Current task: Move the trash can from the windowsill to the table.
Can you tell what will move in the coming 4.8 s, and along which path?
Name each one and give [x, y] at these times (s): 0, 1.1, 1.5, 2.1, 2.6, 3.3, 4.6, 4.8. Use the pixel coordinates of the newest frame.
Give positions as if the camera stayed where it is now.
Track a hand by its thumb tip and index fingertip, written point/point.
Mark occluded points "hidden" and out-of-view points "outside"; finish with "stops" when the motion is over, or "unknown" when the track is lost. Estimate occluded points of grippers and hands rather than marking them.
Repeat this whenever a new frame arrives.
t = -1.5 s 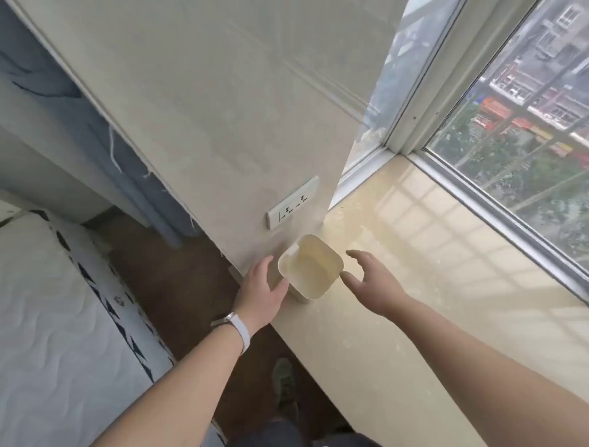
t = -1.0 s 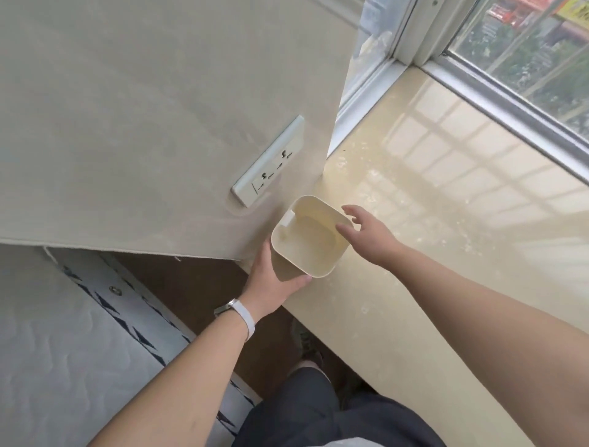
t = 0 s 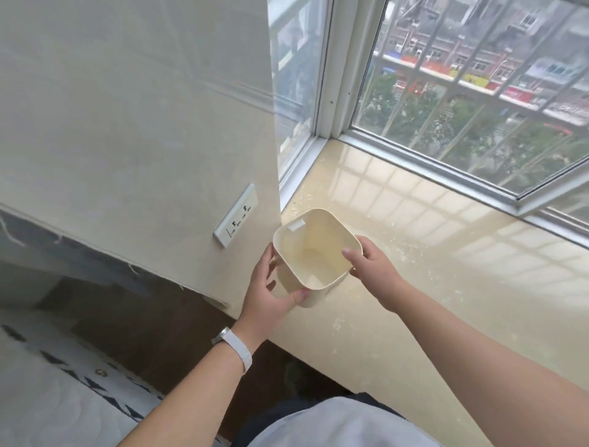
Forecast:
cream plastic trash can: [317, 253] [562, 351] outside outside outside outside hidden hidden
left hand: [313, 286]/[278, 238] [567, 399]/[525, 306] outside outside unknown
right hand: [343, 250]/[337, 242] outside/[588, 338] outside outside unknown

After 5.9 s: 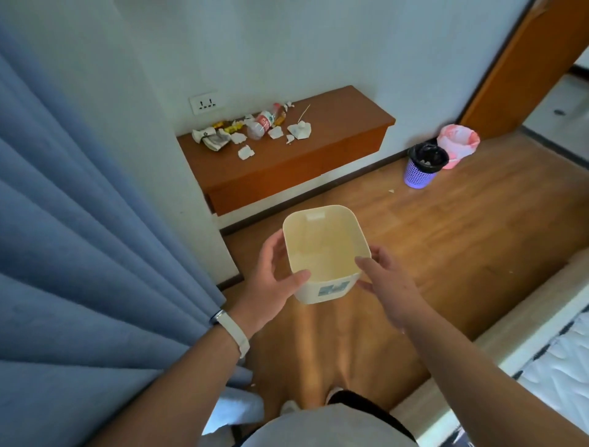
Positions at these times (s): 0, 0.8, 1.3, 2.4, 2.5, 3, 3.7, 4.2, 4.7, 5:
cream plastic trash can: [326, 253] [376, 171] [402, 151] [363, 92] [358, 89] [344, 84] [347, 73] [342, 78] stops
left hand: [313, 270]/[289, 228] [387, 163]/[364, 135] [417, 137]/[395, 114] [358, 74]/[345, 63] [354, 71]/[340, 62] [346, 64]/[329, 55] [362, 50]/[341, 42] [358, 54]/[336, 50] [351, 61]/[329, 55] [349, 66]/[327, 58]
right hand: [357, 257]/[354, 248] [412, 161]/[405, 158] [437, 140]/[432, 136] [381, 77]/[380, 75] [377, 74]/[375, 72] [362, 68]/[361, 66] [364, 59]/[362, 56] [357, 68]/[356, 64] [353, 66]/[353, 60] [355, 60]/[353, 57]

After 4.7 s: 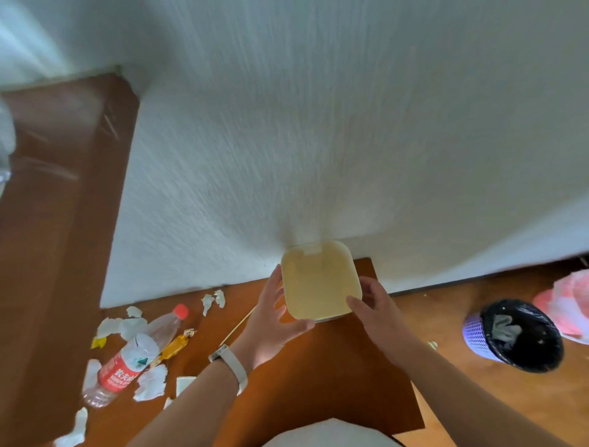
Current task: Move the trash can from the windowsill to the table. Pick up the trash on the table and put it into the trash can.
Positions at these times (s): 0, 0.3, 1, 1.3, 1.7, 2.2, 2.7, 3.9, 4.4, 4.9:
flat white tissue piece: [74, 430] [74, 430] [74, 430] [74, 430] [74, 430] [74, 430] [82, 432] [117, 414] [171, 356] [269, 292]
crushed floral paper cup: [185, 384] [185, 384] [185, 384] [185, 384] [185, 384] [185, 384] [197, 396] [200, 395] [217, 355] [309, 290]
left hand: [323, 323]/[288, 262] [320, 321]/[285, 265] [263, 364]/[255, 330] [218, 405]/[208, 371] outside/[99, 430] outside [74, 444]/[70, 423] [106, 417]/[110, 413] [161, 358]/[163, 355] [264, 289]/[264, 296]
right hand: [345, 296]/[350, 279] [343, 304]/[349, 280] [323, 334]/[322, 306] [265, 398]/[259, 361] outside/[175, 405] outside/[154, 418] [187, 408]/[206, 369] [202, 390]/[210, 377] [222, 348]/[224, 336] [322, 288]/[325, 276]

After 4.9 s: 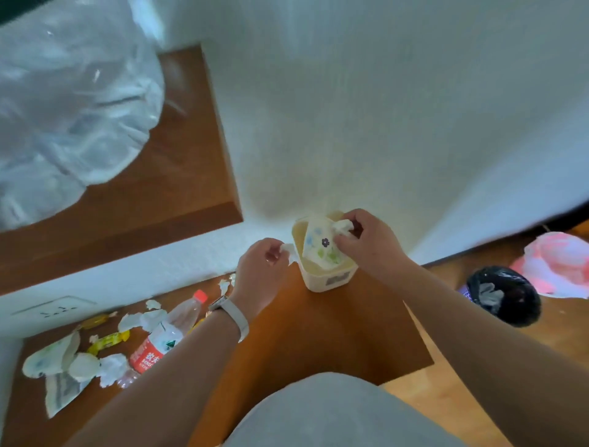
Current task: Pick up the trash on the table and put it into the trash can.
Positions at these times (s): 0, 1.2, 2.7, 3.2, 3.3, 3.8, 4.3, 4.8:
crushed floral paper cup: [325, 242] hidden hidden hidden hidden hidden [327, 263] [327, 263]
thin wooden skewer: [263, 296] [263, 296] [259, 320] [268, 334] [266, 332] [279, 281] [341, 216] [348, 224]
crumpled white tissue wad: [181, 365] [181, 365] [198, 378] [201, 382] [203, 379] [243, 317] [302, 259] [325, 253]
left hand: [285, 249]/[287, 254] [278, 298]/[273, 278] [192, 389]/[190, 378] [191, 390]/[191, 387] [193, 387]/[193, 384] [233, 327]/[236, 324] [294, 265]/[297, 263] [323, 257]/[323, 253]
right hand: [337, 237]/[338, 227] [308, 274]/[303, 255] [262, 338]/[258, 331] [266, 342]/[268, 340] [267, 343]/[267, 342] [274, 301]/[272, 296] [341, 229]/[342, 226] [357, 235]/[359, 233]

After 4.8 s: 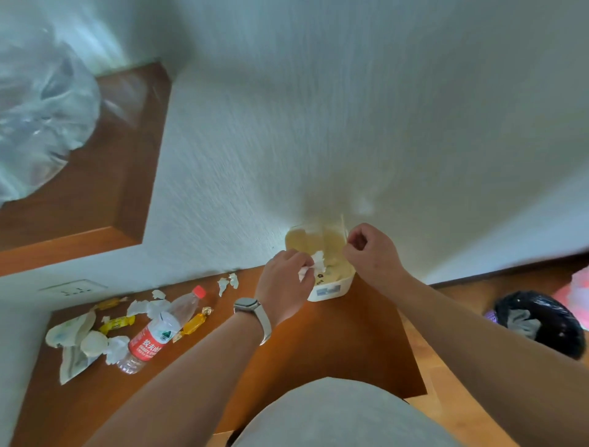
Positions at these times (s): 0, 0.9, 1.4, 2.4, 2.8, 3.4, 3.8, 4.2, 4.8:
orange-yellow candy wrapper: [193, 323] [193, 323] [193, 323] [194, 338] [202, 340] [223, 302] [271, 272] [309, 259] hidden
small white paper scraps: [228, 283] [228, 283] [228, 283] [242, 300] [243, 316] [249, 279] [313, 261] [333, 264] hidden
left hand: [309, 268]/[311, 264] [216, 328]/[208, 309] [207, 341]/[200, 318] [192, 347]/[189, 342] [200, 347]/[195, 344] [218, 310]/[217, 301] [263, 279]/[265, 272] [304, 267]/[301, 257] [314, 275]/[314, 258]
right hand: [347, 249]/[348, 246] [251, 307]/[245, 290] [234, 312]/[226, 296] [243, 297]/[239, 295] [239, 313]/[241, 314] [249, 278]/[249, 277] [314, 262]/[314, 258] [335, 266]/[334, 259] [341, 272]/[342, 266]

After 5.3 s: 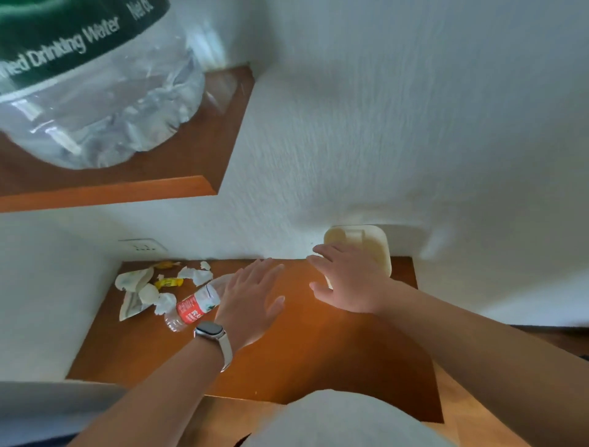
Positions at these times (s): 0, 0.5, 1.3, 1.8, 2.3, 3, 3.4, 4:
crushed paper cup with gray print: [137, 301] [137, 301] [137, 301] [137, 301] [137, 301] [139, 302] [130, 308] [108, 308]
crumpled white tissue ball: [165, 302] [165, 302] [165, 302] [165, 302] [165, 302] [160, 309] [161, 311] [147, 292]
plastic bottle with red label: [202, 301] [202, 301] [202, 301] [202, 301] [202, 301] [202, 301] [205, 292] [192, 297]
left hand: [283, 296]/[280, 265] [174, 344]/[173, 318] [66, 390]/[73, 363] [95, 360]/[98, 339] [113, 321]/[112, 313] [129, 311]/[129, 313] [122, 320]/[118, 321] [92, 316]/[90, 316]
right hand: [312, 283]/[313, 263] [201, 335]/[206, 312] [84, 377]/[103, 347] [118, 341]/[129, 319] [139, 304]/[146, 291] [161, 309]/[161, 299] [162, 307]/[164, 306] [149, 292]/[149, 293]

